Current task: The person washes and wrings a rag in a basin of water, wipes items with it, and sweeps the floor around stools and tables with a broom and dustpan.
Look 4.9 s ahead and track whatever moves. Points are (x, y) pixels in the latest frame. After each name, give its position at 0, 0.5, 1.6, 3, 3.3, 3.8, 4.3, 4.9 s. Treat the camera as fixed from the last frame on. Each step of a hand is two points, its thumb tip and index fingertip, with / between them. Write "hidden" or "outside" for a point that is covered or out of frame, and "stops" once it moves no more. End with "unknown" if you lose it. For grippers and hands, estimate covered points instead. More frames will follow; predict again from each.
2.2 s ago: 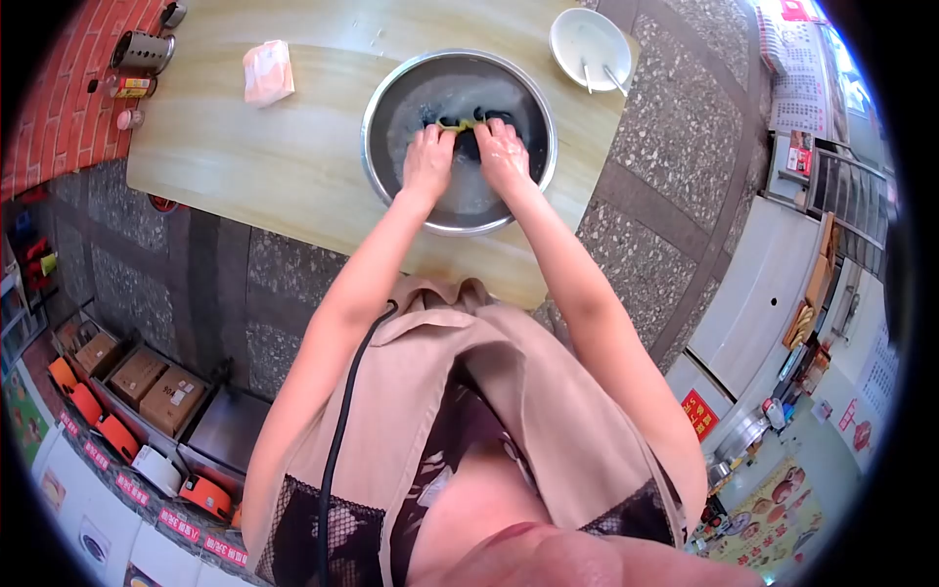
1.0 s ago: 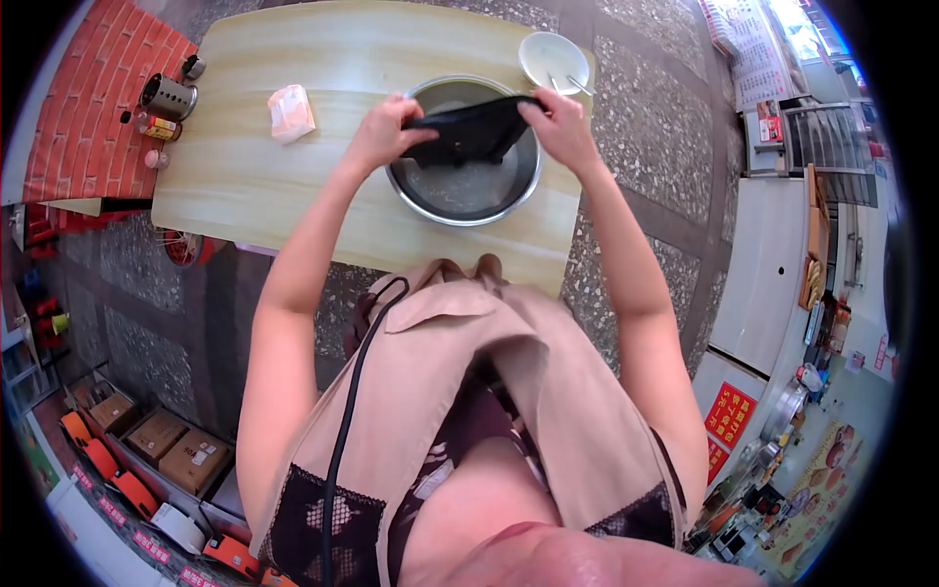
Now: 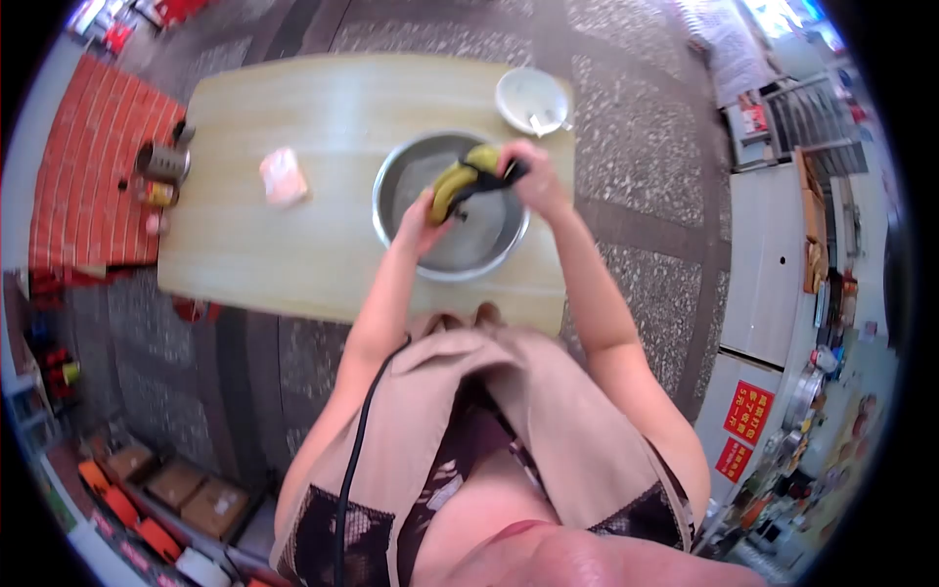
yellow and dark gray rag: (469, 178) (444, 218) (455, 197) (442, 193) (451, 200) (411, 202) (433, 202) (450, 201)
left hand: (430, 192)/(439, 190) (438, 214)/(418, 195) (469, 192)/(460, 192) (452, 180)/(443, 186) (453, 180)/(444, 189) (446, 230)/(444, 201) (466, 208)/(460, 189) (435, 212)/(425, 203)
right hand: (510, 171)/(500, 168) (465, 193)/(480, 199) (453, 181)/(436, 187) (460, 183)/(451, 189) (467, 189)/(455, 194) (469, 223)/(460, 208) (462, 204)/(459, 185) (480, 198)/(477, 185)

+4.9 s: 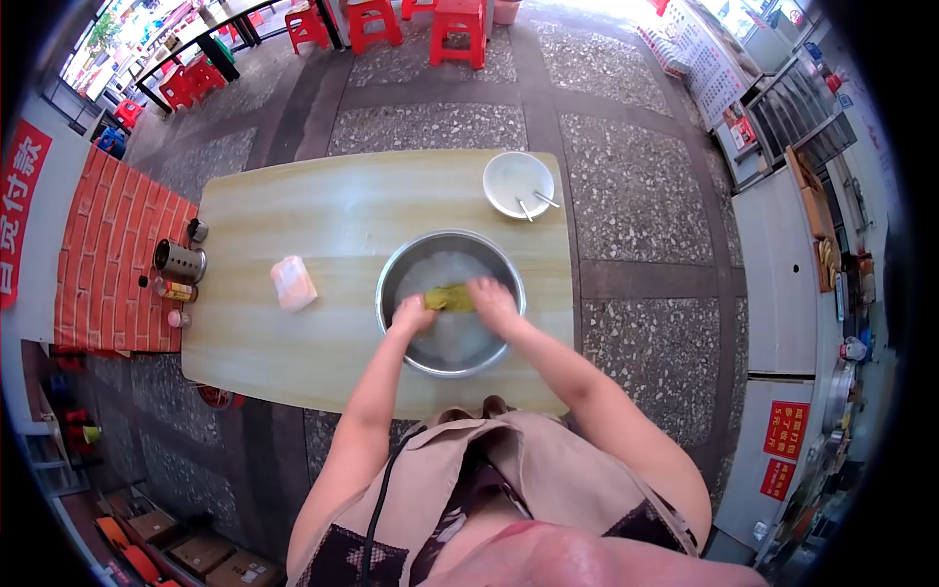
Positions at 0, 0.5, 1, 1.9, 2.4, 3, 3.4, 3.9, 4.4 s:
yellow and dark gray rag: (450, 299) (450, 296) (450, 302) (440, 310) (466, 316) (701, 337) (734, 282) (716, 138) (678, 54)
left hand: (437, 312)/(428, 303) (444, 285)/(442, 283) (420, 288)/(445, 285) (436, 275)/(432, 283) (466, 282)/(457, 289) (660, 324)/(660, 319) (729, 292)/(732, 266) (700, 111)/(700, 112) (672, 43)/(671, 45)
right hand: (479, 294)/(474, 282) (464, 309)/(455, 311) (466, 297)/(443, 295) (448, 319)/(451, 312) (478, 329)/(489, 315) (737, 338)/(734, 339) (747, 268)/(743, 268) (728, 157)/(732, 153) (686, 55)/(678, 53)

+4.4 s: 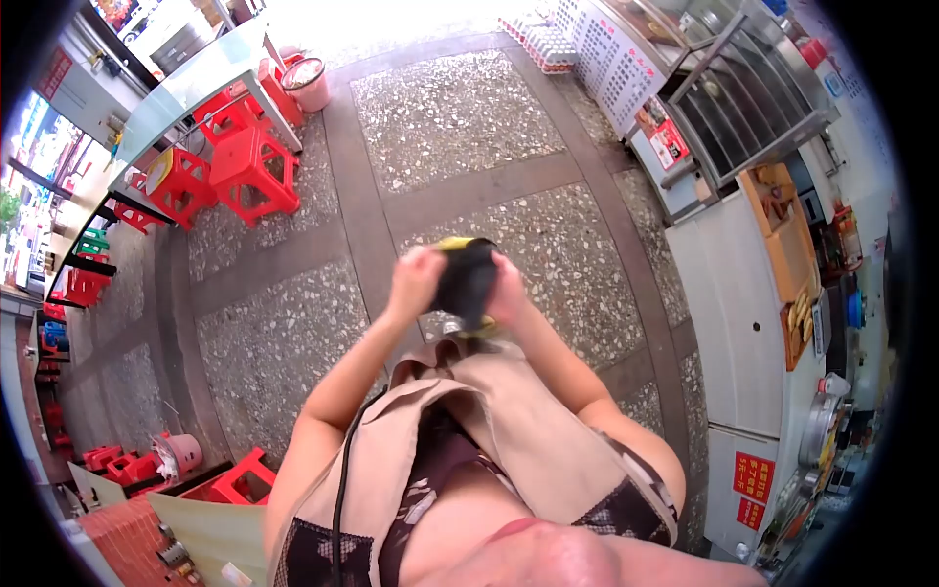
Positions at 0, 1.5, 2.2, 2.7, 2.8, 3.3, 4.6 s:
yellow and dark gray rag: (465, 279) outside outside (532, 9) (531, 14) (532, 9) (558, 14)
torn shrink-wrapped pack of water bottles: (531, 34) (531, 34) (531, 34) (517, 28) (516, 33) (519, 26) (540, 14)
left hand: (440, 266)/(443, 264) outside outside (517, 6)/(520, 7) (518, 11)/(519, 13) (516, 11)/(515, 12) (545, 9)/(544, 10)
right hand: (492, 252)/(472, 256) outside outside (524, 9)/(525, 9) (525, 14)/(525, 15) (527, 8)/(527, 11) (552, 15)/(554, 16)

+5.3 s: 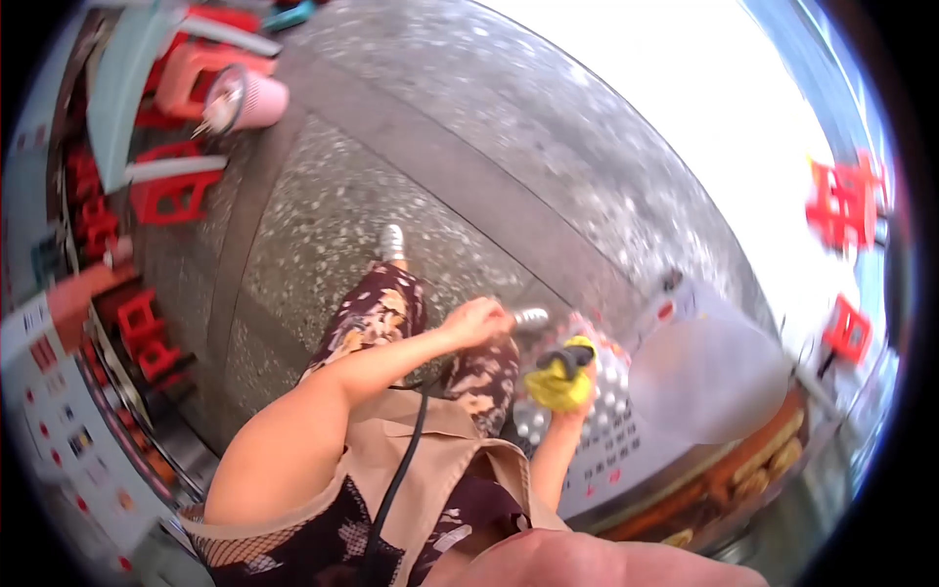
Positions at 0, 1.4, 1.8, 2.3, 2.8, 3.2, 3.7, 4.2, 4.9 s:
yellow and dark gray rag: (562, 376) (259, 74) (259, 78) (272, 95) (254, 89) (261, 96) (271, 98) (265, 102) (275, 122)
pink wastebasket with gray rim: (244, 100) (238, 108) (238, 111) (240, 124) (244, 134) (246, 145) (245, 133) (247, 149) (244, 170)
left hand: (494, 320)/(498, 313) (252, 76)/(247, 82) (251, 90)/(247, 90) (248, 98)/(245, 98) (251, 127)/(249, 120) (247, 146)/(246, 136) (255, 95)/(252, 99) (256, 137)/(256, 133) (228, 175)/(225, 164)
right hand: (586, 358)/(574, 343) (262, 78)/(263, 72) (262, 76)/(260, 74) (270, 95)/(270, 97) (263, 93)/(260, 87) (268, 95)/(264, 91) (272, 99)/(273, 100) (268, 103)/(265, 101) (276, 117)/(275, 119)

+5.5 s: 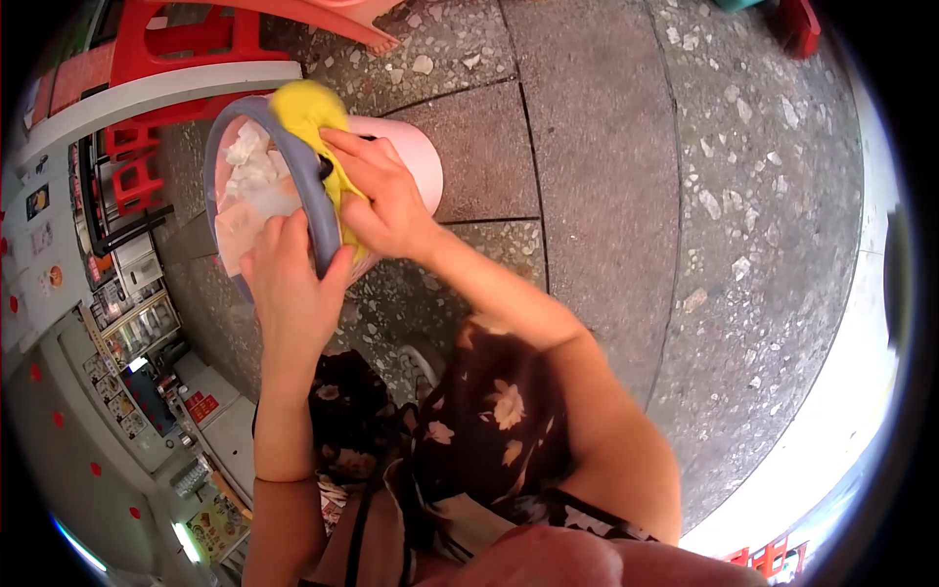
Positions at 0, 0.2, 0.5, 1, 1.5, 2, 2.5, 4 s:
yellow and dark gray rag: (323, 147) (437, 146) (418, 131) (425, 114) (412, 90) (410, 169) (373, 136) (389, 171)
pink wastebasket with gray rim: (308, 191) (312, 188) (304, 168) (320, 164) (316, 156) (308, 152) (310, 185) (314, 223)
left hand: (348, 260)/(314, 220) (342, 297)/(320, 260) (326, 301)/(319, 269) (345, 267)/(330, 234) (358, 207)/(338, 206) (334, 186)/(329, 180) (310, 325)/(310, 301) (337, 323)/(325, 302)
right hand: (377, 176)/(368, 141) (430, 162)/(434, 139) (424, 146)/(421, 129) (425, 102)/(421, 111) (414, 93)/(413, 88) (394, 186)/(410, 153) (398, 161)/(386, 128) (388, 167)/(383, 149)

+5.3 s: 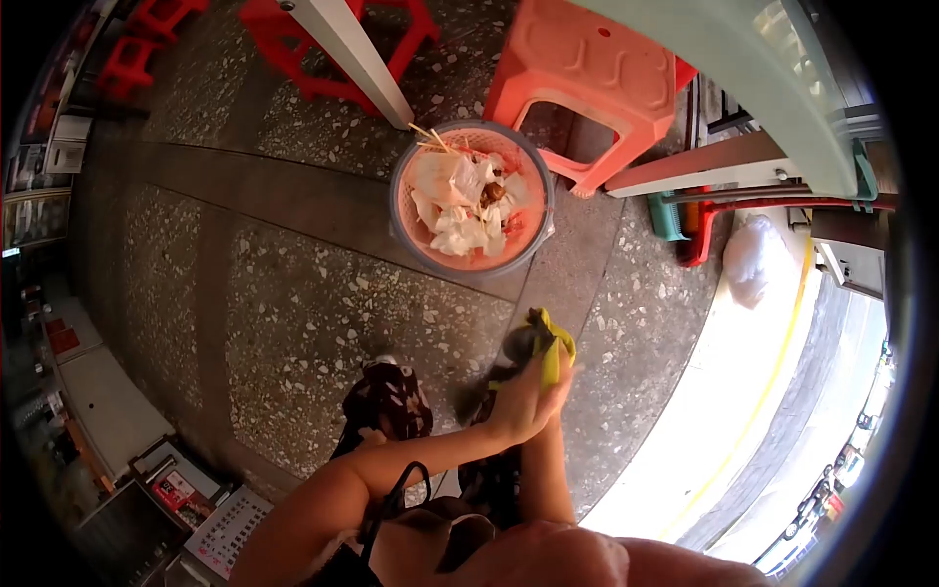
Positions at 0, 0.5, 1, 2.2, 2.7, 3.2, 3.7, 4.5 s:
yellow and dark gray rag: (546, 348) (691, 399) outside (763, 191) (811, 292) (798, 206) (641, 199) (697, 202)
left hand: (567, 389)/(562, 349) (605, 526)/(623, 491) (199, 306)/(222, 293) (769, 135)/(711, 124) (833, 288)/(832, 285) (831, 113)/(816, 67) (774, 114)/(763, 68) (788, 110)/(775, 64)
right hand: (549, 354)/(544, 339) (762, 338)/(743, 307) outside (797, 250)/(784, 226) (813, 289)/(802, 285) (811, 189)/(808, 183) (646, 188)/(635, 185) (694, 181)/(691, 182)

